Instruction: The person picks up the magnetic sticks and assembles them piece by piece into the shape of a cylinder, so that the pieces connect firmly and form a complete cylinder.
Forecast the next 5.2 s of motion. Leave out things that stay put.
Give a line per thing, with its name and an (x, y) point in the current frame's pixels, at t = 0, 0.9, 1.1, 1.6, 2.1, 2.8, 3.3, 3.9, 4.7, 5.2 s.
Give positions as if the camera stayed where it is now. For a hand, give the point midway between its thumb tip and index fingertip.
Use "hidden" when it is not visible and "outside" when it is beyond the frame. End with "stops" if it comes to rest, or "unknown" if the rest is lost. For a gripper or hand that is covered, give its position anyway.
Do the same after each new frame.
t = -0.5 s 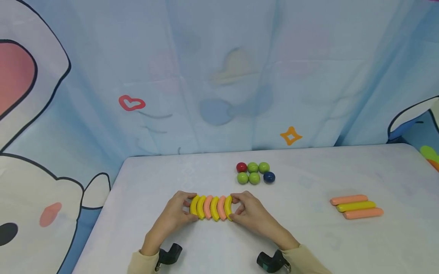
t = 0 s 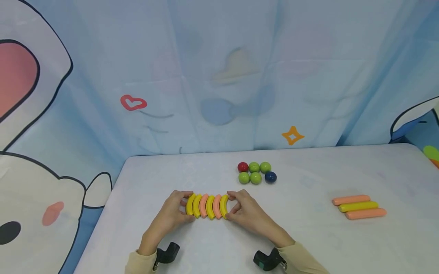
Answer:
yellow curved magnetic stick: (224, 206) (224, 204) (228, 206) (239, 211) (241, 213) (245, 212) (245, 211) (254, 207) (269, 201) (268, 199)
dark blue magnetic ball: (271, 177) (271, 178) (271, 178) (272, 183) (268, 199) (260, 211) (259, 211) (271, 206) (287, 204) (287, 203)
green magnetic ball: (244, 177) (244, 177) (244, 177) (244, 177) (244, 177) (244, 177) (244, 177) (244, 177) (245, 178) (239, 192)
left hand: (207, 203) (242, 199) (247, 203) (252, 209) (255, 211) (258, 211) (258, 210) (257, 207) (258, 177) (253, 191)
right hand: (239, 203) (276, 178) (279, 176) (278, 181) (275, 197) (267, 211) (263, 210) (273, 206) (288, 201) (287, 200)

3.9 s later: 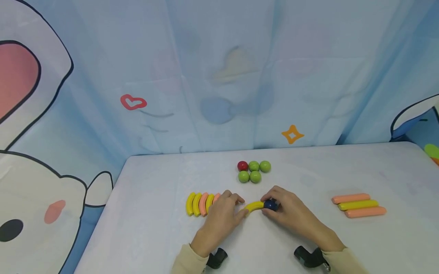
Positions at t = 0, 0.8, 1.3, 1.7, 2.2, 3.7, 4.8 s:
yellow curved magnetic stick: (254, 205) (268, 200) (267, 198) (267, 198) (267, 198) (270, 203) (278, 201)
dark blue magnetic ball: (271, 205) (287, 203) (287, 202) (286, 203) (285, 205) (282, 220) (288, 221)
green magnetic ball: (244, 177) (245, 177) (239, 191) (239, 194) (242, 199) (254, 199) (262, 195)
left hand: (256, 205) (258, 176) (253, 190) (253, 193) (256, 199) (270, 197) (238, 196)
right hand: (272, 205) (288, 200) (287, 198) (286, 201) (287, 205) (284, 201) (285, 199)

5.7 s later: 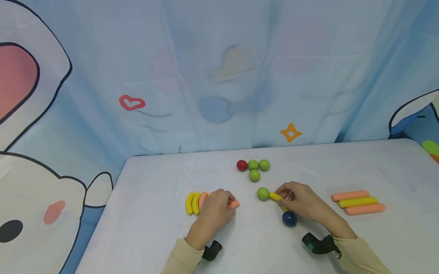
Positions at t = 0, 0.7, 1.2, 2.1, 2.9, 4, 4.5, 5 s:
yellow curved magnetic stick: (279, 199) (273, 201) (272, 201) (266, 198) (269, 199) (297, 219) (296, 219) (290, 221)
pink curved magnetic stick: (233, 205) (245, 200) (246, 198) (244, 200) (246, 198) (272, 189) (273, 189) (266, 190)
dark blue magnetic ball: (289, 218) (284, 220) (283, 221) (282, 222) (282, 224) (285, 231) (283, 230) (277, 231)
green magnetic ball: (263, 193) (257, 196) (258, 196) (256, 196) (259, 196) (290, 198) (290, 198) (283, 199)
green magnetic ball: (254, 176) (254, 176) (254, 176) (254, 176) (254, 176) (258, 178) (245, 192) (248, 194)
left hand: (246, 203) (258, 198) (259, 197) (256, 200) (257, 198) (269, 176) (257, 190) (262, 193)
right hand: (286, 197) (281, 198) (281, 198) (264, 196) (266, 197) (296, 195) (297, 197) (290, 199)

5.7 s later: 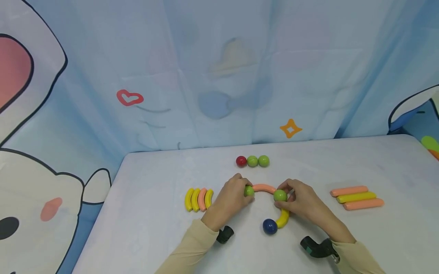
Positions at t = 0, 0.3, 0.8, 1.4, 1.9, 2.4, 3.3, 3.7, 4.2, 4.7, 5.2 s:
yellow curved magnetic stick: (284, 218) (283, 217) (281, 217) (281, 218) (281, 218) (281, 220) (276, 224) (271, 226) (257, 225) (253, 222) (260, 224)
pink curved magnetic stick: (264, 187) (264, 187) (261, 188) (261, 188) (261, 188) (264, 189) (266, 189) (269, 190) (268, 193) (268, 193) (270, 197)
yellow curved magnetic stick: (209, 199) (209, 199) (209, 199) (211, 198) (222, 199) (233, 198) (236, 196) (240, 198) (240, 198) (240, 197) (239, 202)
dark blue magnetic ball: (270, 226) (267, 225) (265, 225) (265, 225) (265, 225) (263, 226) (262, 226) (259, 226) (244, 221) (242, 216) (242, 218)
green magnetic ball: (280, 196) (280, 196) (280, 195) (278, 193) hidden hidden (282, 196) (282, 201) (280, 205) (278, 208) (275, 212)
left hand: (263, 191) (263, 192) (260, 190) (227, 189) (235, 200) (246, 197) (251, 194) (254, 194) (254, 194) (254, 194) (258, 204)
right hand: (287, 195) (287, 195) (278, 187) (275, 191) (275, 188) (276, 190) (274, 223) (271, 226) (257, 221) (255, 215) (261, 187)

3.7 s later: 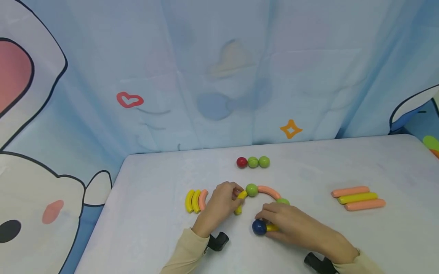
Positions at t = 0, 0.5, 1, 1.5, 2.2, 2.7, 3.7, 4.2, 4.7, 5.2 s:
yellow curved magnetic stick: (272, 228) (257, 226) (254, 223) (261, 226) (261, 226) (261, 226) (258, 224) stops
pink curved magnetic stick: (269, 191) (269, 195) (268, 194) (270, 198) (273, 202) (273, 204) (265, 192) (267, 195) stops
dark blue magnetic ball: (259, 227) (245, 223) (242, 217) (243, 220) (242, 218) (242, 217) stops
green magnetic ball: (283, 202) (280, 206) (278, 210) (276, 213) stops
left hand: (255, 195) (255, 195) (254, 195) (259, 205) (257, 217) (257, 217) (255, 214) (255, 214) (259, 202) (253, 191)
right hand: (272, 227) (258, 222) (255, 217) (261, 188) (259, 189) (261, 189) (281, 217) (281, 217) (280, 211) (331, 184)

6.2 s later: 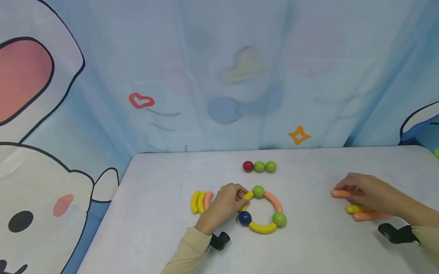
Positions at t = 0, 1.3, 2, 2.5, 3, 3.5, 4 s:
pink straight magnetic stick: (348, 194) (260, 175) (259, 179) stops
right hand: (348, 193) (270, 172) (269, 176) (270, 176) (318, 180) (365, 203) (358, 201)

